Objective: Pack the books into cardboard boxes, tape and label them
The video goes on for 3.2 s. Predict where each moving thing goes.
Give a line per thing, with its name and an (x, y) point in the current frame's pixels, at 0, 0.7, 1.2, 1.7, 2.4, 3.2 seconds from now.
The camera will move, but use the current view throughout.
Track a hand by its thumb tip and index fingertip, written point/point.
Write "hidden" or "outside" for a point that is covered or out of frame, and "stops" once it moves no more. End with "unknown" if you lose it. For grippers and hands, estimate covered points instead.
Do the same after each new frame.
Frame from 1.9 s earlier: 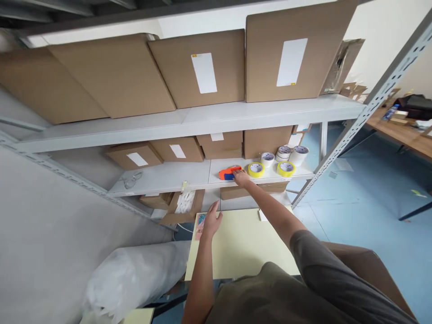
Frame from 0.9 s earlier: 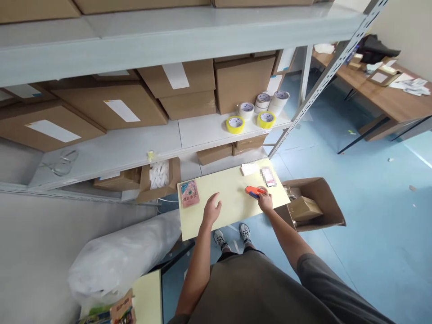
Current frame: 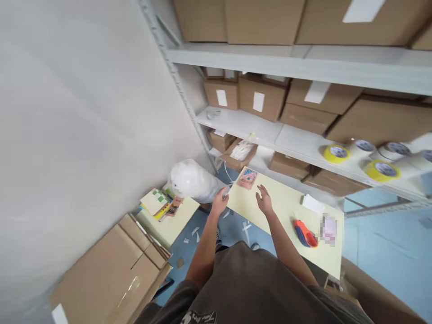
white foam wrapping sheet: hidden hidden (176, 181) (180, 179) (238, 196) (261, 204)
left hand: (227, 195)/(228, 187) (177, 189)/(175, 183) (175, 188)/(171, 186) (182, 179)/(184, 178) (229, 192)/(229, 186) (244, 191)/(246, 186)
right hand: (257, 193)/(256, 186) (191, 177)/(192, 170) (180, 180)/(179, 182) (183, 170)/(188, 172) (258, 194)/(258, 194) (278, 220)/(280, 226)

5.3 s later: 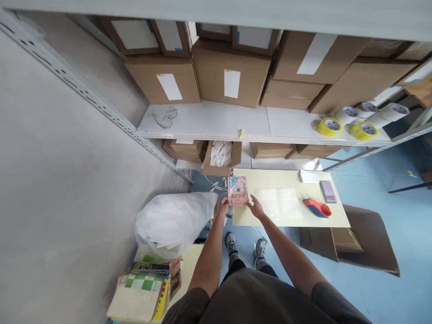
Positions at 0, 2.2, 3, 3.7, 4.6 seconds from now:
pink book: (238, 190) (275, 193) (275, 197) (243, 182) (250, 189)
white foam wrapping sheet: (277, 202) (279, 196) (276, 198) (243, 183) (250, 189)
right hand: (246, 202)/(247, 195) (277, 200)/(275, 201) (282, 208)/(278, 202) (247, 191)/(245, 186) (258, 219)/(249, 210)

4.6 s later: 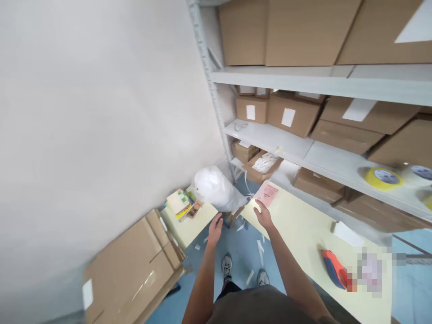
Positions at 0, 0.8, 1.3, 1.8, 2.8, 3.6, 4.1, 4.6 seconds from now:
cardboard box with white label: (128, 270) (128, 270) (137, 274) (117, 297) (166, 248) (271, 222) (273, 199) (276, 204)
left hand: (222, 218)/(222, 214) (122, 300)/(120, 294) outside outside (125, 320)/(131, 297) (226, 231)/(229, 220) (240, 196)/(242, 192) unknown
right hand: (254, 208)/(253, 201) (162, 259)/(161, 248) (167, 275)/(167, 265) (160, 281)/(160, 272) (212, 261)/(211, 244) (314, 275)/(315, 260) (296, 247)/(300, 240) (296, 245)/(299, 238)

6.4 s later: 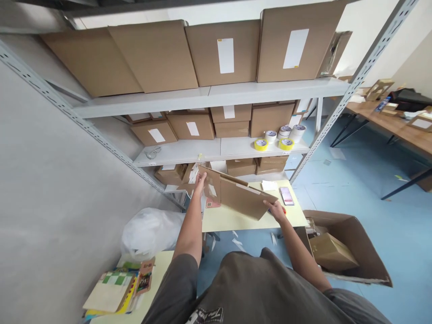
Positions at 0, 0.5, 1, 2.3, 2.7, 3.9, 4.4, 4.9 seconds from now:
orange and blue tape dispenser: (283, 211) (283, 211) (283, 211) (283, 211) (283, 211) (283, 211) (275, 207) (277, 212)

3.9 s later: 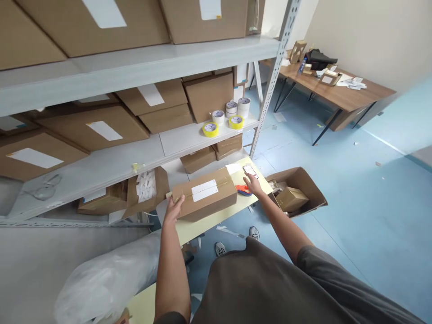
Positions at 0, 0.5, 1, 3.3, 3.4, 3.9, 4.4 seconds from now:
orange and blue tape dispenser: (244, 190) (246, 188) (249, 191) (242, 169) (248, 168) (260, 168) (263, 180)
cardboard box with white label: (204, 194) (208, 193) (209, 194) (223, 192) (225, 190) (226, 183) (228, 198)
left hand: (184, 195)/(181, 193) (184, 195)/(179, 196) (186, 195)/(182, 195) (204, 187)/(197, 183) (204, 186)/(197, 181) (206, 180)/(196, 176) (205, 198)/(197, 193)
right hand: (244, 178)/(243, 173) (241, 194)/(241, 189) (250, 194)/(250, 189) (245, 170)/(248, 172) (251, 169)/(253, 171) (262, 169)/(262, 172) (265, 180)/(264, 183)

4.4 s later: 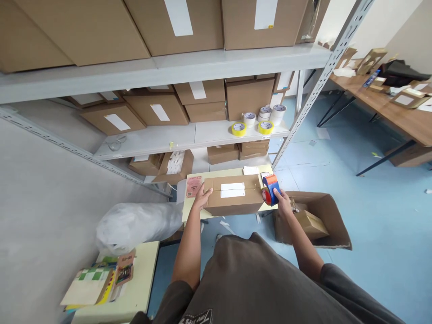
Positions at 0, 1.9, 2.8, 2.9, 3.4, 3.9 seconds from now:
orange and blue tape dispenser: (271, 189) (241, 192) (238, 191) (242, 190) (238, 192) (238, 193)
cardboard box with white label: (233, 194) (239, 201) stops
left hand: (213, 187)/(209, 181) (222, 194)/(212, 188) (220, 187)/(223, 191) (214, 188)/(217, 192) (205, 196)/(207, 200) (213, 197)/(213, 198)
right hand: (274, 189)/(273, 193) (244, 194)/(248, 193) (238, 193)/(246, 191) (243, 192)/(249, 190) (236, 194)/(243, 191) (235, 194)/(243, 191)

